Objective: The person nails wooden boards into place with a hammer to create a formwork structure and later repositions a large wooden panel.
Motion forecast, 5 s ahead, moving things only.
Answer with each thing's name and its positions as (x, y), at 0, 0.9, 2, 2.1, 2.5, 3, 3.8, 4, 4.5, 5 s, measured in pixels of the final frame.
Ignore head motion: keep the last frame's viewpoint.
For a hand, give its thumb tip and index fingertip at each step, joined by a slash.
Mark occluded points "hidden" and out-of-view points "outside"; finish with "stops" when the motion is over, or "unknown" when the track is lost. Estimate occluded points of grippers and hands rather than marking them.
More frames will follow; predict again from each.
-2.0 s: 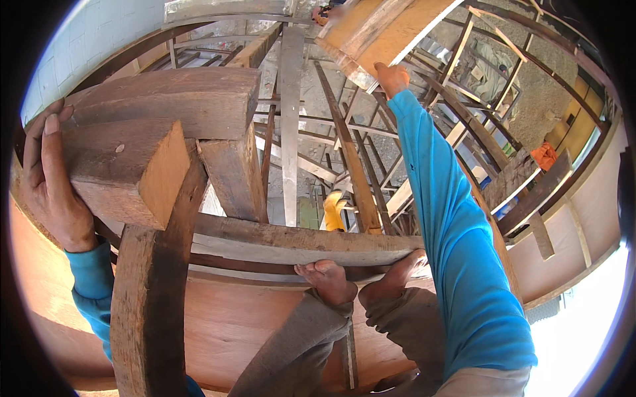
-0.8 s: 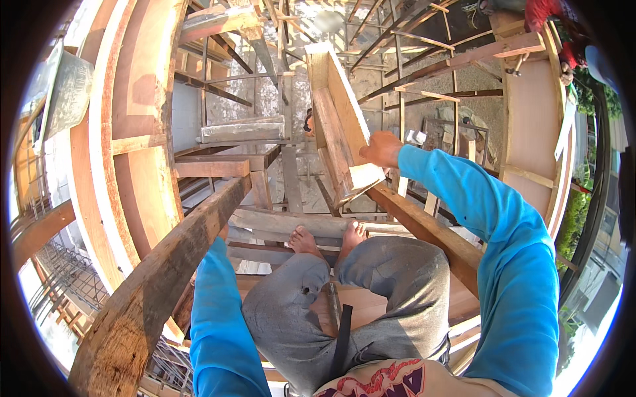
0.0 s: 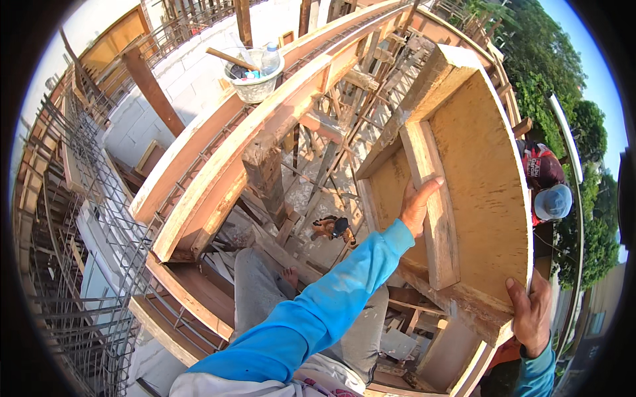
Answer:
framed plywood formwork panel: (452, 179) (587, 290) (146, 231) (157, 233) (170, 240) (153, 235) (152, 236) (147, 235) (137, 233) (137, 233)
right hand: (514, 282)/(513, 274) (465, 366)/(489, 358) (277, 308)/(280, 294) (269, 312)/(269, 301) (239, 326)/(239, 328) (226, 321)/(228, 324) (336, 257)/(332, 256) (338, 264)/(335, 264) (346, 148)/(341, 151) (254, 82)/(254, 84)

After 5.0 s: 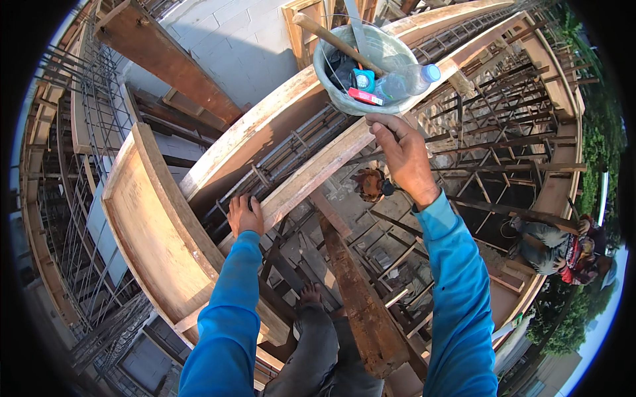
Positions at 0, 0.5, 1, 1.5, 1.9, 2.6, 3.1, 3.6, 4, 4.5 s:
right hand: (377, 128)/(370, 122) (352, 74)/(348, 69) (355, 85)/(351, 85) (351, 81)/(359, 77) (346, 68)/(341, 65) (351, 67)/(346, 67) (346, 80)/(351, 81) (358, 76)/(360, 77) (350, 75)/(353, 76) (356, 75)/(357, 74)

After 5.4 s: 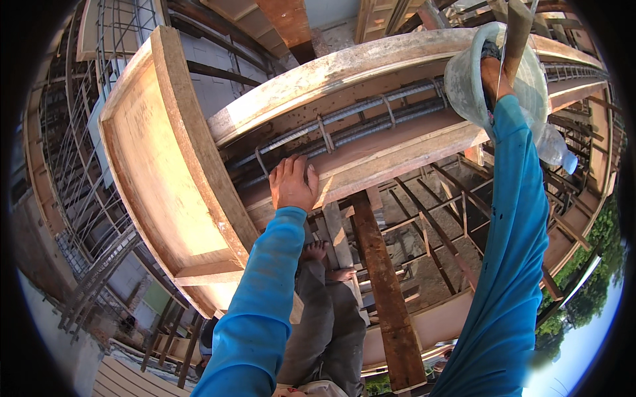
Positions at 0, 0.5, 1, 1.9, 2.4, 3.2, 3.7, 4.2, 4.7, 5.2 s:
right hand: (475, 60)/(475, 58) (483, 65)/(487, 67) (505, 69)/(505, 59) (517, 81)/(519, 75) (524, 82)/(525, 73) (522, 80)/(523, 77) (532, 90)/(532, 79) (541, 118)/(538, 98) (551, 113)/(552, 100) (605, 144)/(601, 151)

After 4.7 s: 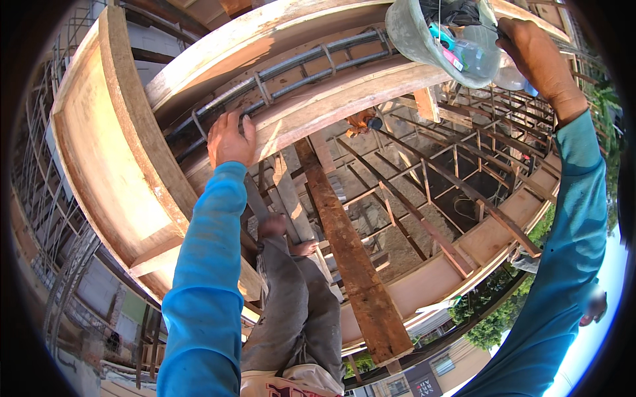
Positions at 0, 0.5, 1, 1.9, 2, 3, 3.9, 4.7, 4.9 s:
framed plywood formwork panel: (113, 161) (113, 161) (113, 161) (113, 161) (113, 161) (113, 161) (113, 161) (139, 180) (136, 176)
bunch of steel nails: hidden (573, 94) (556, 308) (277, 382) (252, 372) hidden hidden hidden hidden
left hand: (248, 118)/(241, 110) (247, 119)/(240, 112) (233, 95)/(223, 90) (303, 104)/(292, 85) (323, 113)/(318, 93) (287, 140)/(287, 127) (162, 261)/(153, 251) (155, 257)/(136, 249) (157, 257)/(138, 250)
right hand: (505, 42)/(504, 30) (568, 51)/(566, 62) (572, 315)/(571, 307) (280, 385)/(277, 383) (255, 372)/(253, 370) (240, 361)/(236, 359) (397, 379)/(405, 372) (253, 286)/(266, 272) (257, 282)/(267, 267)

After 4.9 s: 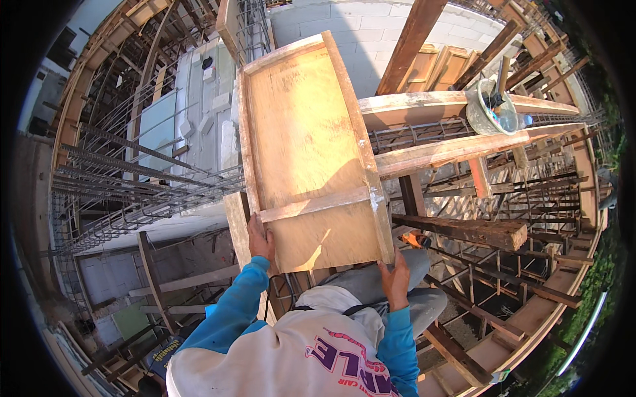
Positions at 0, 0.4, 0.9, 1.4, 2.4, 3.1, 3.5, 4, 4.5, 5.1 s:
framed plywood formwork panel: (308, 149) (311, 155) (312, 147) (315, 149) (312, 150) (309, 155) (306, 156) (310, 160) (314, 164) (325, 186)
left hand: (268, 232)/(253, 214) (271, 231)/(256, 214) (260, 224)/(250, 213) (258, 248)/(241, 240) (256, 248)/(239, 240) (257, 248)/(239, 239) (257, 246)/(238, 238) (256, 247)/(238, 239) (254, 243)/(237, 235) (241, 233)/(225, 224)
right hand: (382, 263)/(397, 246) (383, 254)/(397, 246) (389, 247)/(402, 238) (389, 247)/(407, 235) (387, 248)/(403, 237) stops

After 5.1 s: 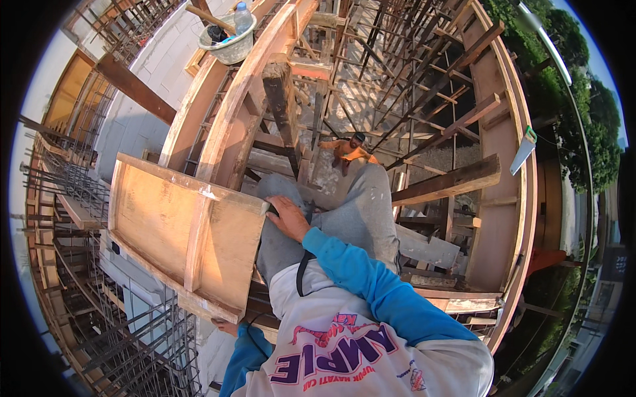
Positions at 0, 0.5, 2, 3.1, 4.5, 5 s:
framed plywood formwork panel: (177, 233) (180, 232) (180, 230) (180, 228) (179, 229) (180, 214)
left hand: (221, 310)/(210, 318) (216, 310)/(208, 316) (215, 322)/(214, 325) (251, 273)/(238, 255) (212, 296)/(203, 298) (219, 291)/(209, 292)
right hand: (270, 215)/(270, 199) (284, 215)/(289, 191) (270, 220)/(270, 200) (335, 218)/(334, 209) (497, 165)/(502, 163) (505, 165)/(507, 160)

